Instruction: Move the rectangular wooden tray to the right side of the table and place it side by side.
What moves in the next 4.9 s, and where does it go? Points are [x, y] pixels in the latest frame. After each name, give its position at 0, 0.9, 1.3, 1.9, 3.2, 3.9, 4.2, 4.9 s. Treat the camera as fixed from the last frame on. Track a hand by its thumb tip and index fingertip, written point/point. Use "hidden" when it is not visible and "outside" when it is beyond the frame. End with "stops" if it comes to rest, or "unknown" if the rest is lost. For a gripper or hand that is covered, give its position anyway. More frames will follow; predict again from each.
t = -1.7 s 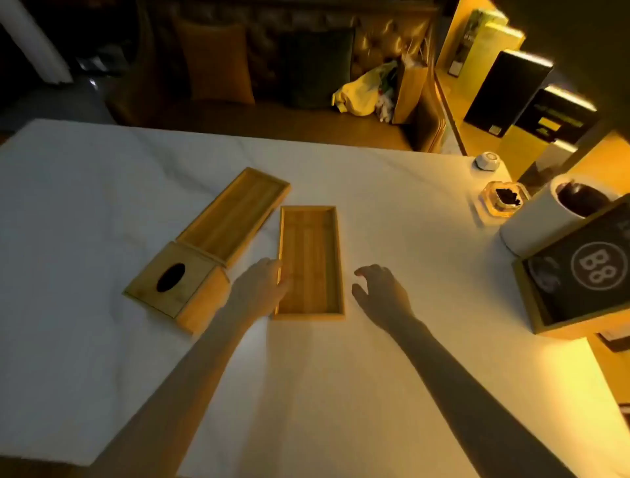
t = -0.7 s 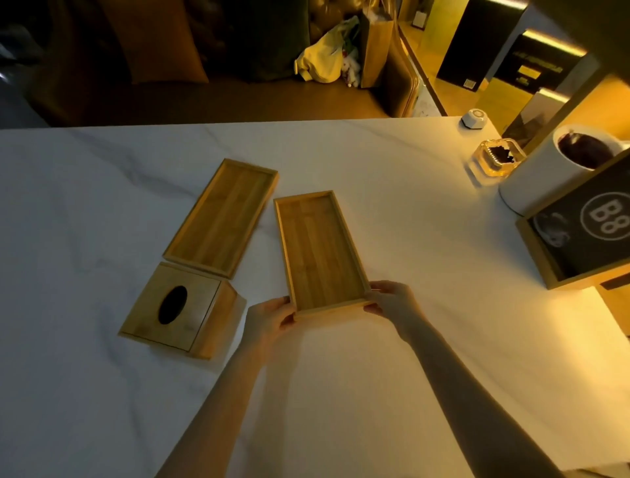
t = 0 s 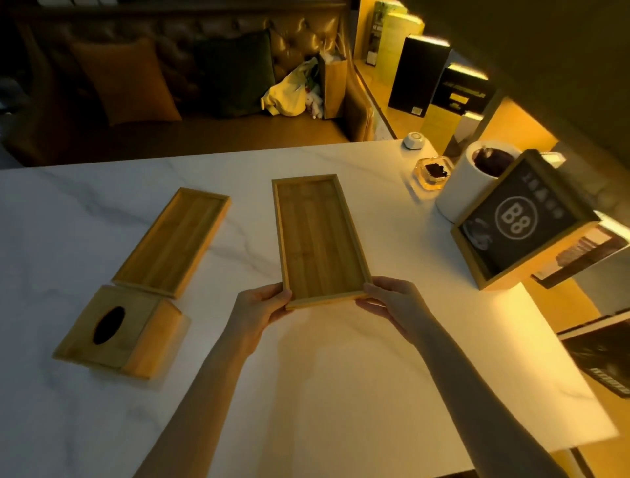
rectangular wooden tray: [319, 239] [429, 240] stops
left hand: [289, 293]/[292, 285] [404, 276]/[400, 272] [402, 273]/[398, 270] [403, 276]/[403, 285] [419, 306]/[407, 276] [433, 310]/[421, 278] [431, 310]/[421, 277] [431, 307]/[420, 283]
right hand: [362, 285]/[358, 282] [466, 279]/[469, 278] [460, 276]/[462, 274] [462, 281]/[456, 277] [461, 301]/[469, 280] [459, 305]/[470, 283] stops

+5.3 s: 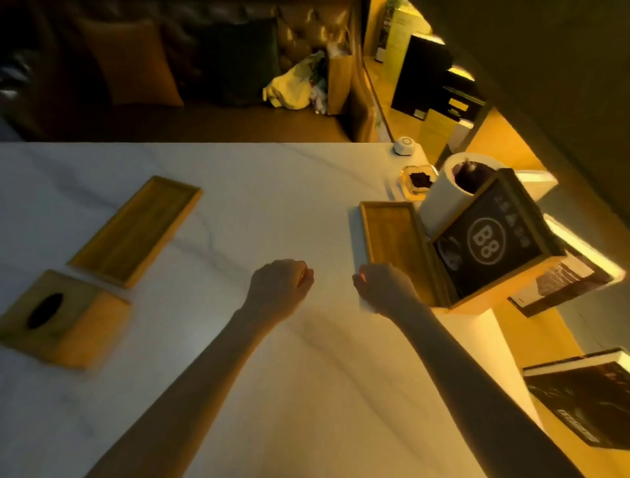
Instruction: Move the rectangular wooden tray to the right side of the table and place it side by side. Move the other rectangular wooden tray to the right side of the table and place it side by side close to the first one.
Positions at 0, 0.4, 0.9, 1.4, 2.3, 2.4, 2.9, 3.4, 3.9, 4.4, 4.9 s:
rectangular wooden tray: [138, 231] [138, 231] [159, 235] [165, 237] [176, 214] [187, 209] [267, 212] [316, 245] [323, 251] [323, 255] [323, 257]
left hand: [312, 266]/[302, 281] [122, 237]/[116, 251] [79, 237]/[80, 232] [85, 252]/[90, 259] [92, 228]/[105, 221] [100, 227]/[113, 218] [199, 241]/[206, 229] [279, 274]/[281, 264] [296, 280]/[292, 267] [298, 286]/[294, 271] [297, 294]/[291, 279]
right hand: [357, 275]/[363, 277] [213, 228]/[222, 227] [142, 276]/[162, 264] [116, 273]/[126, 271] [149, 240]/[155, 241] [160, 241]/[165, 241] [268, 258]/[276, 253] [342, 287]/[343, 284] [355, 291]/[354, 288] [355, 295]/[356, 292] [360, 299]/[354, 308]

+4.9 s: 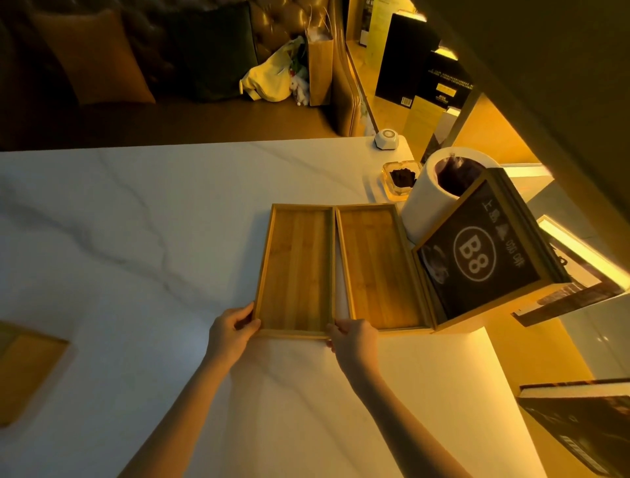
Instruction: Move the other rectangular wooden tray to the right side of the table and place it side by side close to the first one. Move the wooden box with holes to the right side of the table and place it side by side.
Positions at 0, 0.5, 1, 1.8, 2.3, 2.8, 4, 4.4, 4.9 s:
left hand: [258, 321]/[253, 303] [261, 323]/[255, 303] [275, 351]/[257, 319] [290, 361]/[266, 325] [297, 370]/[273, 328] [299, 367]/[276, 327] [261, 355]/[263, 338] [47, 346]/[59, 354] outside
right hand: [331, 324]/[325, 334] [334, 327]/[328, 337] [320, 355]/[325, 322] [314, 376]/[330, 341] [327, 380]/[338, 343] [333, 356]/[338, 320] [323, 345]/[329, 336] [189, 309]/[209, 317] outside/[23, 309]

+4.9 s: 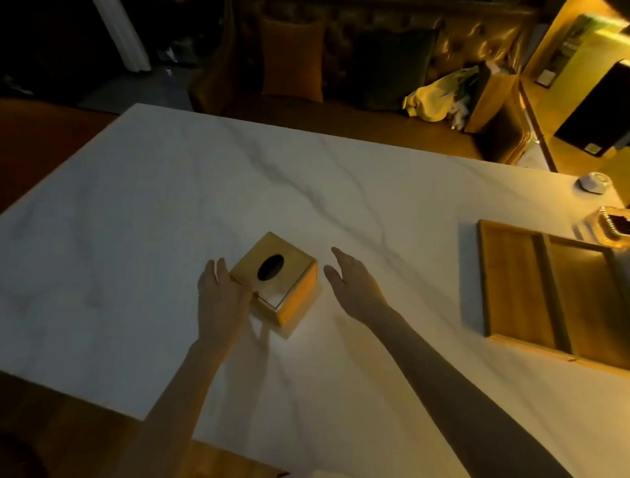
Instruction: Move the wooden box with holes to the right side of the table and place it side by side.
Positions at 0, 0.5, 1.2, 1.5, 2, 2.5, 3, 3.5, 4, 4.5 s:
wooden tissue box with oval hole: [275, 277] [275, 278] [318, 258] [400, 264] [583, 338] outside outside outside outside outside
left hand: [250, 281]/[221, 261] [240, 276]/[242, 276] [283, 253]/[281, 271] [391, 260]/[377, 262] [623, 346]/[573, 328] outside outside outside outside outside
right hand: [327, 264]/[334, 244] [297, 278]/[313, 264] [357, 260]/[365, 258] [462, 274]/[460, 262] outside outside outside outside outside outside

